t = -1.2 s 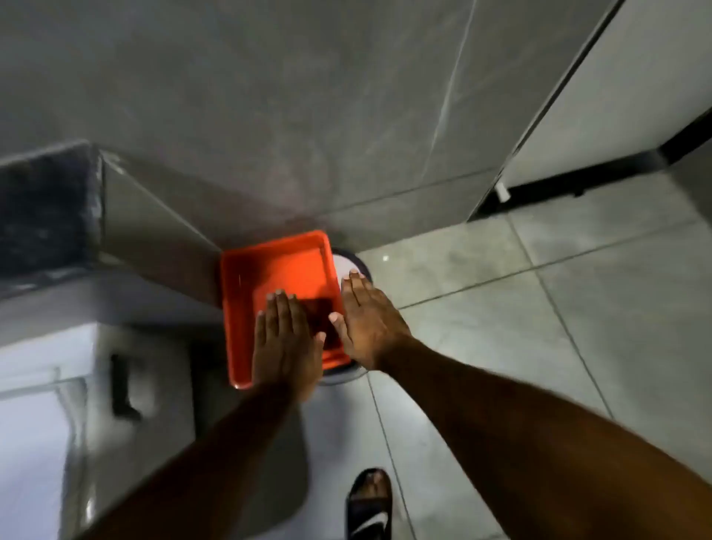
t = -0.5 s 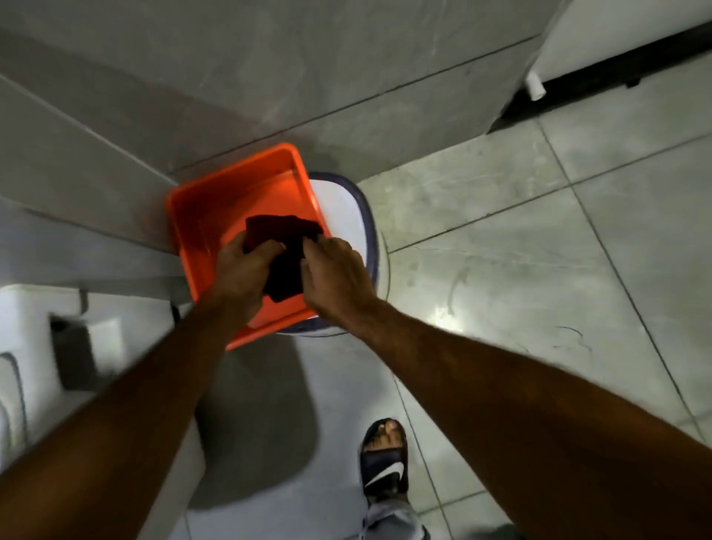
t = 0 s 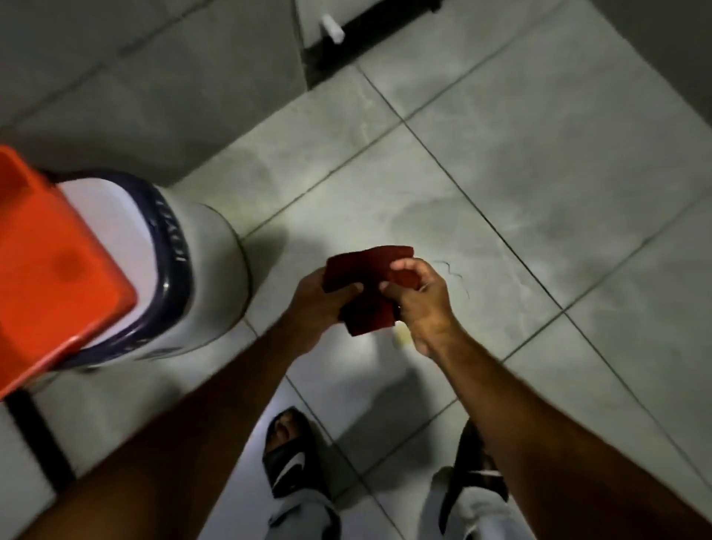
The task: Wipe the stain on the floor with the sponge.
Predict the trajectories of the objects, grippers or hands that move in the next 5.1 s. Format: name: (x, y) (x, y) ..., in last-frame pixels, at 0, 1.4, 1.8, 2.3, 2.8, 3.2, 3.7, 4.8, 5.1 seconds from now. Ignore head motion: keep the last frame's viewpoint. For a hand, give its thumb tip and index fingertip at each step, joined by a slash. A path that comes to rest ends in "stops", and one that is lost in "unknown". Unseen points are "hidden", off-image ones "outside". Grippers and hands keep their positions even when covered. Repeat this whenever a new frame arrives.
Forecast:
dark red sponge: (368, 287) (442, 329) (379, 342) (342, 361) (463, 274) (431, 343) (416, 374) (405, 304) (443, 386)
left hand: (360, 289)/(362, 269) (352, 349)/(345, 281) (346, 350)/(344, 281) (316, 332)/(335, 277) (343, 347)/(341, 278) (346, 347)/(346, 277) (343, 347)/(350, 277) (344, 346)/(349, 280) (367, 372)/(337, 324)
right hand: (379, 289)/(389, 268) (439, 350)/(424, 336) (366, 370)/(361, 340) (334, 391)/(322, 359) (437, 283)/(454, 256) (435, 371)/(414, 350) (427, 404)/(398, 380) (396, 330)/(386, 296) (443, 400)/(440, 376)

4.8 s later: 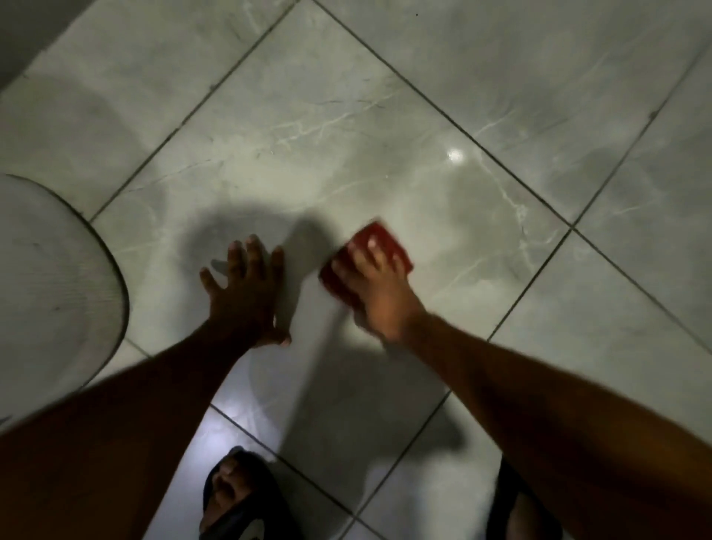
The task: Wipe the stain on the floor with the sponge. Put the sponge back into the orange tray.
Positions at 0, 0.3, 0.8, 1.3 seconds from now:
dark red sponge: (366, 264) (444, 367) hidden hidden
left hand: (291, 344)/(277, 247) (327, 379)/(265, 315) unknown
right hand: (361, 304)/(336, 258) (447, 387)/(435, 352) unknown

